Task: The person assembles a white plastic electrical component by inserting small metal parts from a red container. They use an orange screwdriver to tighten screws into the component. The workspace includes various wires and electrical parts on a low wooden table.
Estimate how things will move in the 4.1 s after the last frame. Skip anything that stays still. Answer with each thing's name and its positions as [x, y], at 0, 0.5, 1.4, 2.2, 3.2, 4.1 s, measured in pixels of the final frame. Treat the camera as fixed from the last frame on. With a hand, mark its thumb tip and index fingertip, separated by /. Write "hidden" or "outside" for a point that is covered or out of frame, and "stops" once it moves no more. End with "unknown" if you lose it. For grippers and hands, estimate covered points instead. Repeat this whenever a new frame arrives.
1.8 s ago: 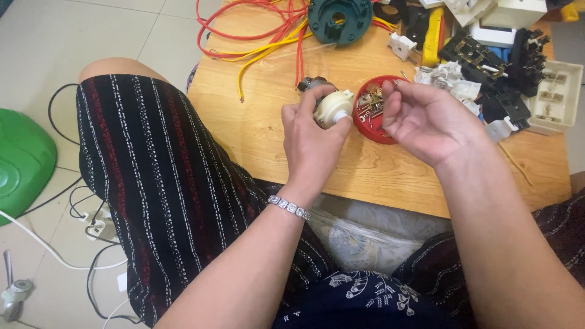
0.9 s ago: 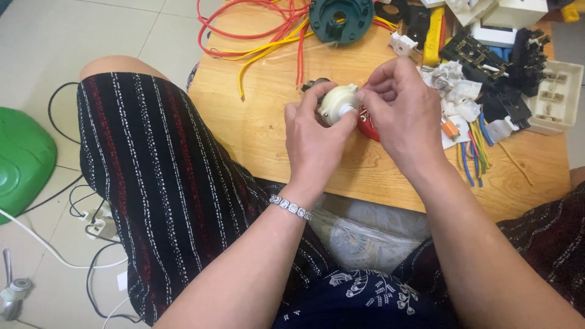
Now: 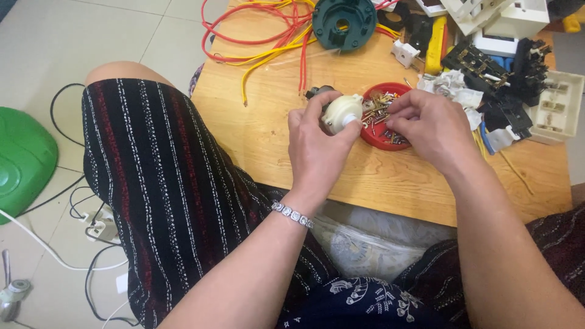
white plastic gear housing with motor: [339, 111] [340, 110] [337, 110] [332, 103] [320, 87] [320, 89]
small metal screw: hidden hidden [392, 95] [385, 98] [380, 100] [380, 101]
left hand: [361, 127]/[338, 97] [361, 125]/[340, 97] [353, 126]/[336, 96] [348, 112]/[325, 88] [330, 87]/[307, 77] [331, 87]/[307, 78]
right hand: [393, 128]/[388, 115] [395, 121]/[384, 117] [418, 111]/[399, 93] [412, 109]/[395, 99] [406, 109]/[392, 101] [407, 111]/[390, 102]

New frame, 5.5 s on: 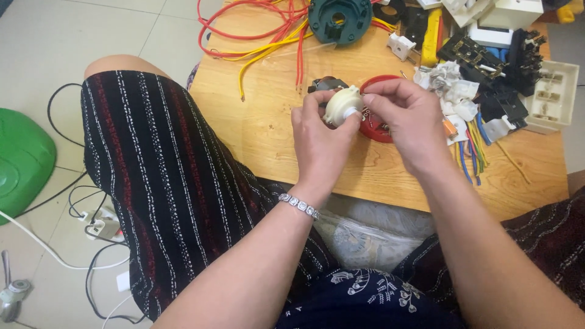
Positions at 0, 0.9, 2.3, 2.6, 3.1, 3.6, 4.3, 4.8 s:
left hand: [360, 118]/[333, 97] [361, 120]/[336, 99] [361, 121]/[336, 102] [362, 120]/[337, 101] [361, 120]/[336, 101] [361, 122]/[338, 102] [349, 103]/[320, 98] [356, 110]/[327, 92]
right hand: [364, 100]/[369, 90] [357, 100]/[363, 93] [362, 105]/[364, 116] [366, 95]/[369, 115] [365, 95]/[368, 113] [370, 91]/[366, 111] [359, 100]/[352, 102] [357, 99]/[351, 98]

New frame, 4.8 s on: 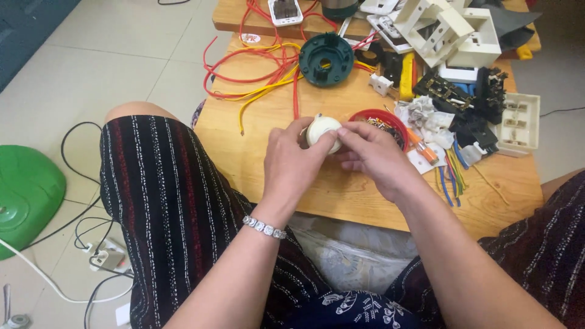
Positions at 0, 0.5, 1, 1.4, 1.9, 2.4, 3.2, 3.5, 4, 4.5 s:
orange screwdriver: [417, 143] [417, 143] [414, 141] [412, 140] [408, 140] [389, 140] [397, 146] [399, 146] [399, 153] [412, 145]
left hand: [335, 138]/[311, 122] [334, 143]/[317, 120] [330, 141]/[320, 117] [327, 144]/[320, 117] [325, 144]/[318, 117] [323, 141]/[316, 115] [329, 144]/[323, 116] stops
right hand: [337, 128]/[333, 126] [337, 131]/[334, 128] [415, 135]/[425, 138] [413, 153]/[422, 139] [417, 147]/[411, 137] [399, 145]/[395, 139] [416, 150]/[403, 146] [418, 149]/[409, 146] [416, 154]/[409, 154] [429, 149]/[425, 142]

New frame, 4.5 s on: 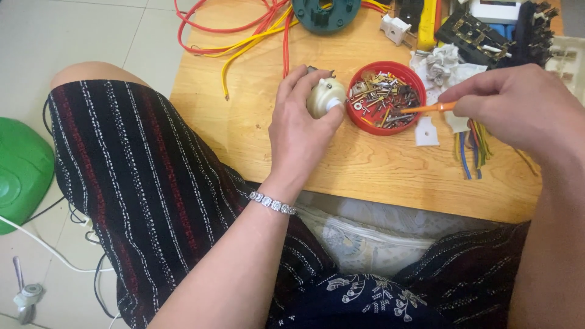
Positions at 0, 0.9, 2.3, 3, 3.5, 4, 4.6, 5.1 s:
orange screwdriver: [439, 107] [433, 99] [369, 130] [367, 129] [366, 142] [369, 142] [362, 128] [367, 127]
left hand: [336, 112]/[326, 76] [336, 113]/[327, 76] [341, 114]/[332, 74] [340, 116]/[334, 77] [341, 116]/[336, 78] [340, 118]/[338, 79] stops
right hand: [462, 111]/[456, 103] [460, 104]/[451, 93] [373, 141]/[368, 132] [373, 139]/[366, 138] [372, 131]/[355, 145] [374, 124]/[358, 139] [366, 120]/[363, 133] [365, 134]/[374, 130]

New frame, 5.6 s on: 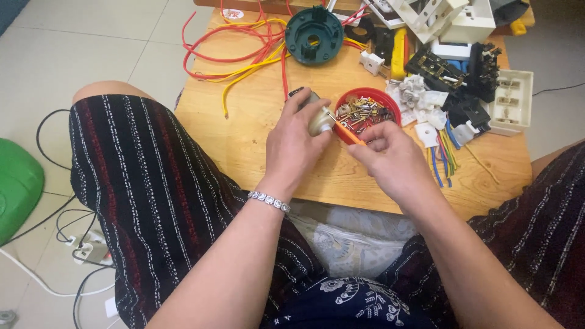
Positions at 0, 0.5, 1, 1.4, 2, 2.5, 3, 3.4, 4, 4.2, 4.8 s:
orange screwdriver: [354, 138] [353, 138] [352, 137] [352, 148] [342, 133] [343, 134] [337, 137] [335, 137] [334, 139] [334, 139] [349, 141]
left hand: [328, 134]/[329, 102] [329, 134]/[329, 104] [328, 134]/[330, 104] [328, 136]/[329, 106] [328, 136]/[330, 105] [329, 138]/[330, 106] [327, 143]/[325, 110] [328, 136]/[317, 107] [329, 136]/[322, 107] [329, 138]/[321, 109] [334, 139]/[330, 107]
right hand: [354, 149]/[360, 142] [353, 152]/[360, 145] [355, 150]/[359, 143] [354, 138]/[345, 151] [343, 138]/[343, 139] [349, 137]/[342, 137] [344, 148]/[339, 142] [341, 148]/[338, 140] [338, 148]/[334, 144] [339, 149]/[334, 146] [349, 152]/[347, 148]

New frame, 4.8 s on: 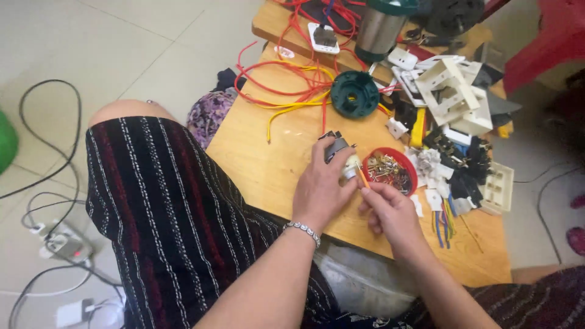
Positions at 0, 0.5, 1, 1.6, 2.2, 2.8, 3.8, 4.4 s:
white plastic gear housing with motor: [346, 160] [347, 159] [347, 159] [350, 161] [355, 166] [358, 167] stops
left hand: [354, 180]/[353, 152] [357, 177]/[352, 151] [360, 178]/[352, 151] [363, 179]/[356, 152] [365, 183]/[359, 154] [364, 189]/[363, 157] stops

